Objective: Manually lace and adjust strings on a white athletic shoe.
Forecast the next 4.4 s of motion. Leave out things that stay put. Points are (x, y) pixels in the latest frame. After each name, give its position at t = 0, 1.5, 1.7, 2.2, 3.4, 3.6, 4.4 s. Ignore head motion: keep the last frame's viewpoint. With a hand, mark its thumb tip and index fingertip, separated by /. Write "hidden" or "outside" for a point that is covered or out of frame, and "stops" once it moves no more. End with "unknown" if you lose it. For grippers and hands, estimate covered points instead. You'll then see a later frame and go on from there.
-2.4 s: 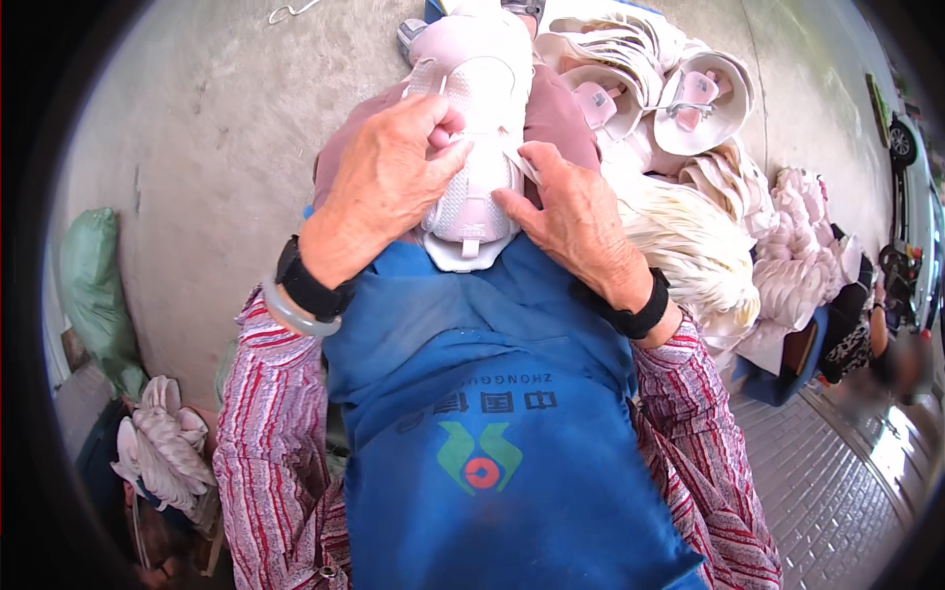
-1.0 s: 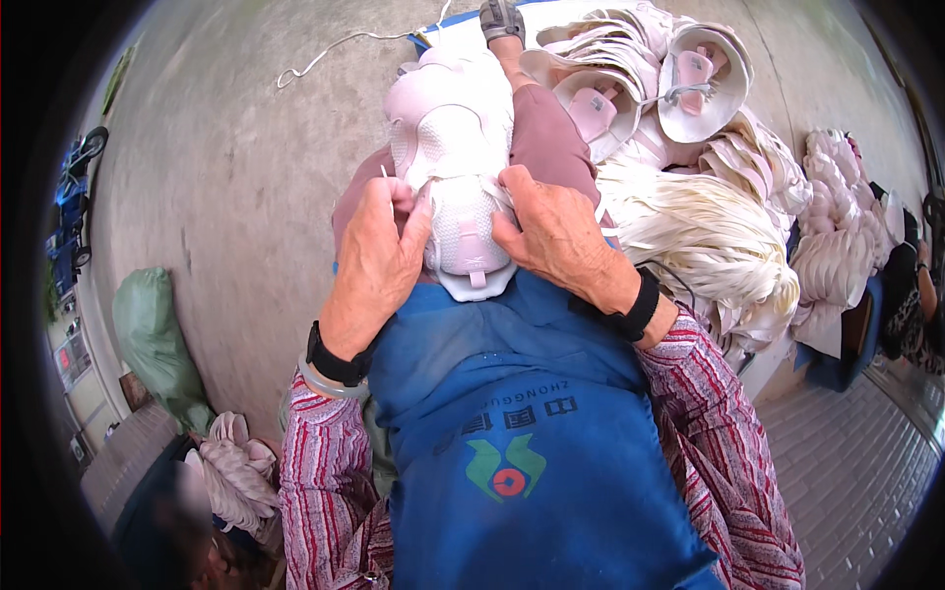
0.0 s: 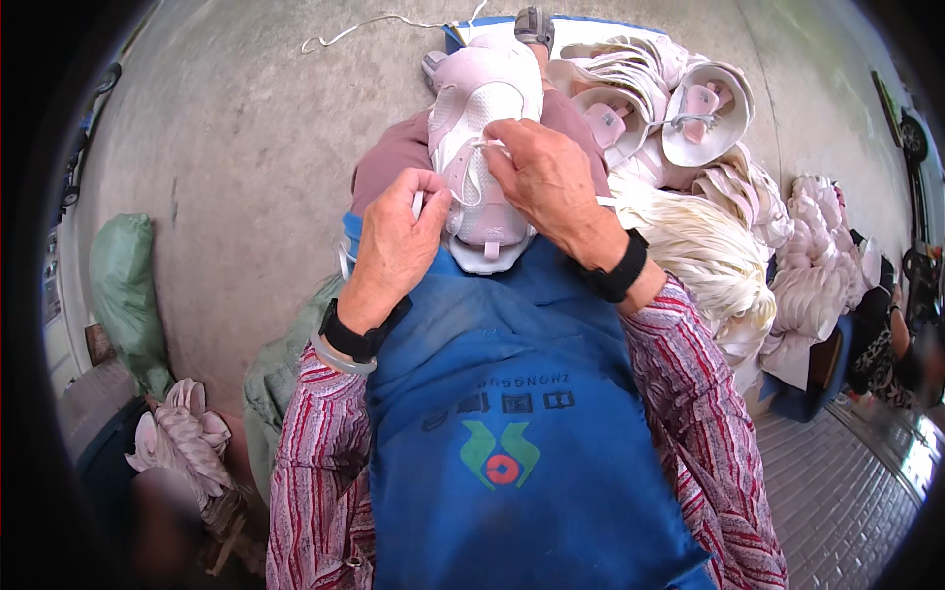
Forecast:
flat white shoelace: (472, 159) (492, 145) (481, 146) (475, 152) (540, 197) (532, 196) (551, 184)
left hand: (444, 192)/(435, 194) (472, 186)/(459, 173) (469, 153)/(465, 139) (454, 145)/(444, 135) (467, 173)/(448, 159) (462, 179)/(443, 159) (453, 155)/(459, 131)
right hand: (491, 159)/(497, 143) (504, 143)/(501, 141) (494, 151)/(490, 148) (486, 176)/(484, 167) (468, 241)/(481, 240) (501, 279)/(517, 275) (595, 183)/(571, 175)

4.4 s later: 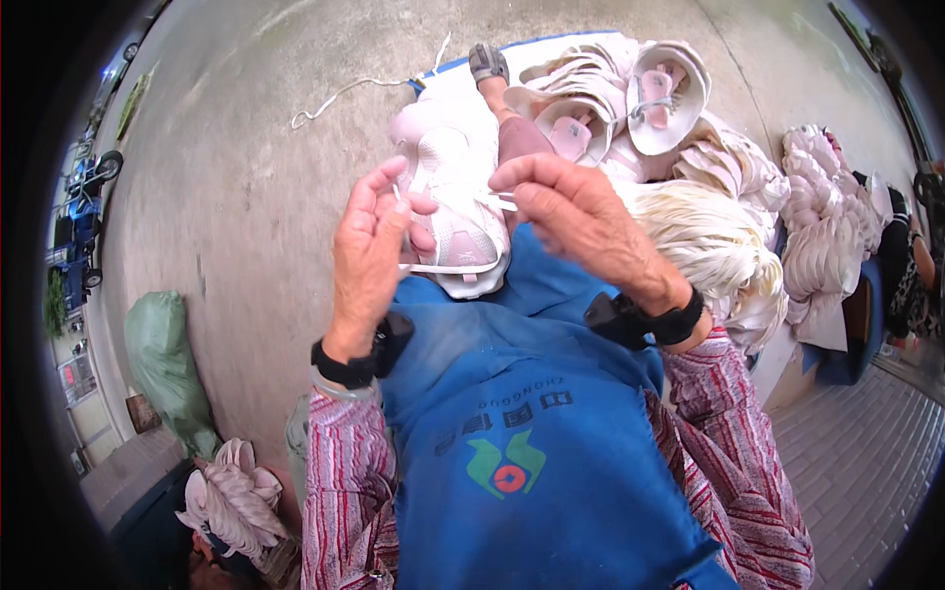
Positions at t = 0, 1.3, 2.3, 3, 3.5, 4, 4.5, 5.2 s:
flat white shoelace: (490, 204) (450, 235) (499, 309) (558, 309) (479, 307) (476, 298) (476, 303) (513, 300)
left hand: (405, 201)/(410, 179) (373, 286)/(390, 275) (413, 294)/(451, 316) (447, 215)/(469, 213) (445, 247)/(440, 270) (444, 241)/(433, 258) (463, 281)/(475, 312) (469, 344)/(494, 381)
right hand: (519, 192)/(502, 191) (395, 297)/(392, 269) (919, 425)/(879, 452) unknown

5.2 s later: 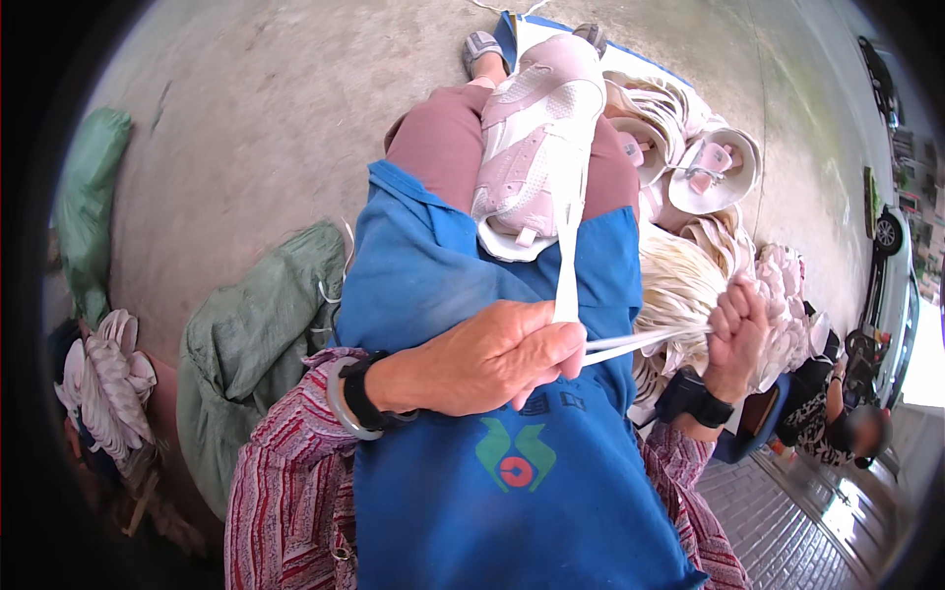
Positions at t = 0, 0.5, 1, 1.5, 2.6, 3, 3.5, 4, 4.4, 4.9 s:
flat white shoelace: (567, 288) (574, 286) (527, 227) (569, 171) (525, 149) (537, 153) (542, 154) (533, 151) (538, 151) (540, 152)
left hand: (579, 331)/(562, 373) (593, 415)/(562, 431) (547, 184)/(528, 192) (388, 146)/(383, 193) (102, 284)/(105, 264) (346, 147)/(360, 121) (487, 169)/(476, 172) (493, 145)/(488, 141) (495, 134)/(486, 134) (509, 130)/(491, 131)
right hand: (747, 281)/(739, 277) (565, 210)/(532, 208) (521, 254)/(511, 250) (614, 228)/(596, 214) (680, 219)/(671, 216) (601, 214)/(590, 204) (601, 190)/(592, 179) (591, 169)/(584, 166) (592, 175)/(586, 167) (590, 168)/(587, 167)

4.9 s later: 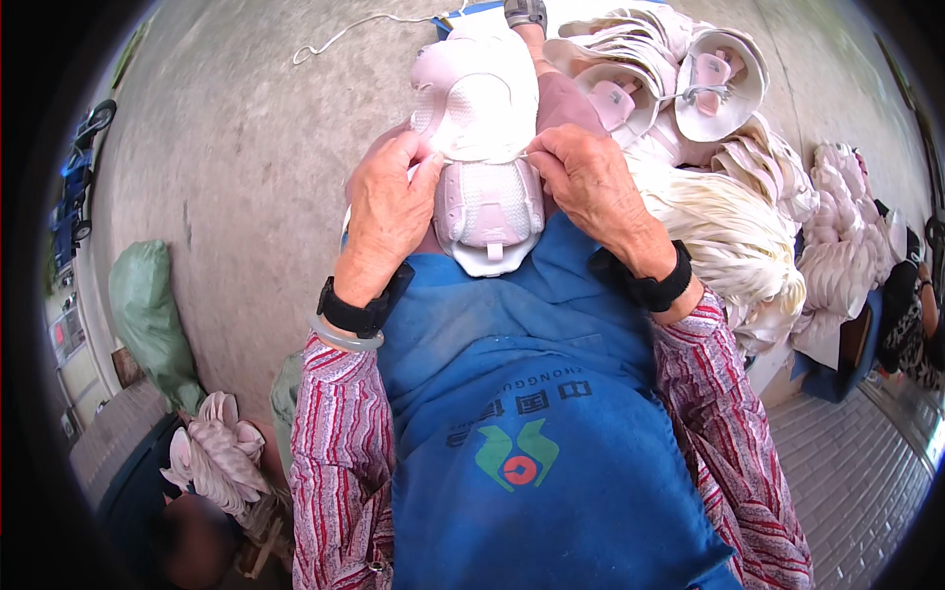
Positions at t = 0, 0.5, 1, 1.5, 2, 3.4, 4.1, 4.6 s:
flat white shoelace: (480, 161) (482, 161) (482, 159) (494, 151) (483, 155) (480, 147) (535, 136) (445, 154)
left hand: (438, 156)/(427, 162) (442, 159)/(435, 171) (439, 164)/(434, 165) (440, 163)/(430, 160) (460, 196)/(434, 157) (428, 166)/(444, 145) (476, 166)/(477, 157) (520, 175)/(509, 162)
right hand: (536, 153)/(538, 151) (531, 145)/(534, 142) (540, 153)/(538, 153) (566, 129)/(565, 133) (540, 156)/(541, 152) (524, 142)/(530, 148) (535, 181)/(544, 165) (534, 188)/(540, 171)

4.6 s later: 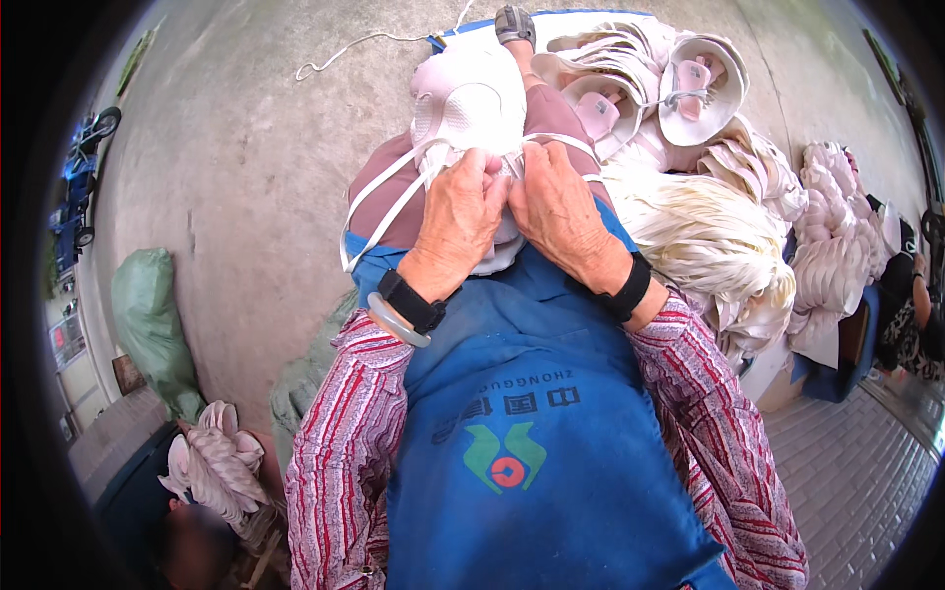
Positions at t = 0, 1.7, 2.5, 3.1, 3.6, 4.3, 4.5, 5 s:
flat white shoelace: (436, 159) (438, 153) (434, 152) (469, 168) (579, 269) (487, 208) (465, 196) (480, 208)
left hand: (505, 176)/(496, 165) (501, 167)/(494, 165) (501, 186)/(485, 174) (620, 409)/(589, 411) (517, 161)/(556, 178) (469, 233)/(473, 259) (449, 195)/(460, 223) (484, 247)/(486, 282)
right hand: (519, 189)/(525, 173) (518, 166)/(518, 149) (525, 182)/(515, 157) (510, 284)/(496, 267) (799, 534)/(725, 524) (515, 225)/(526, 207) (499, 185)/(513, 156) (512, 193)/(519, 154)

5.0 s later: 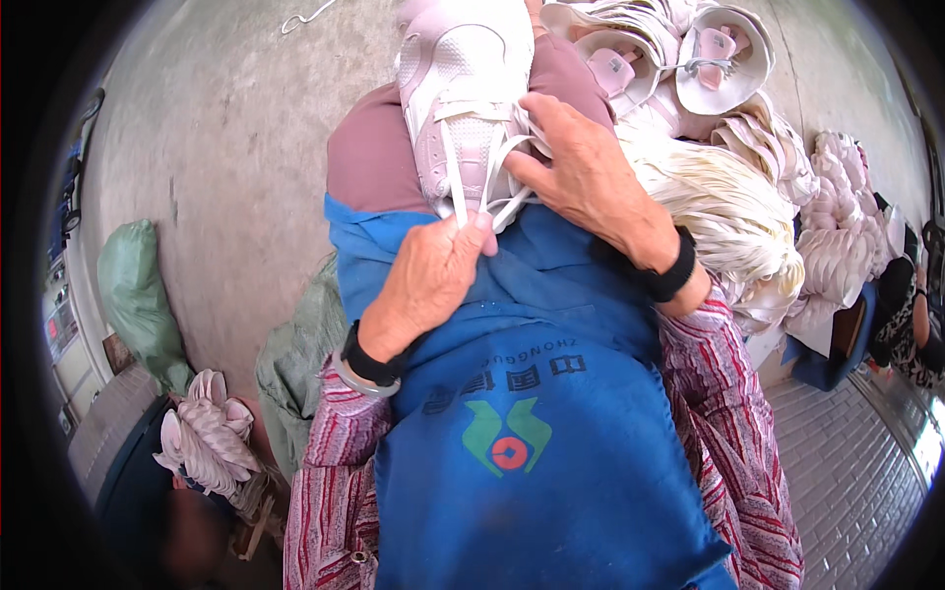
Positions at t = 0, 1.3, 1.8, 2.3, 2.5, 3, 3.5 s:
flat white shoelace: (480, 170) (473, 180) (494, 139) (448, 208) (474, 219) (496, 262) (531, 220)
left hand: (484, 215)/(484, 252) (543, 296)/(526, 295) (464, 56)/(415, 42) (461, 57)/(414, 50) (435, 59)/(400, 61) (494, 146)/(520, 165) (538, 235)/(532, 232)
right hand: (517, 154)/(527, 111) (491, 219)/(485, 187) (510, 136)/(508, 129) (436, 277)/(439, 275) (477, 271)/(475, 274) (504, 346)/(513, 324) (606, 172)/(603, 150)

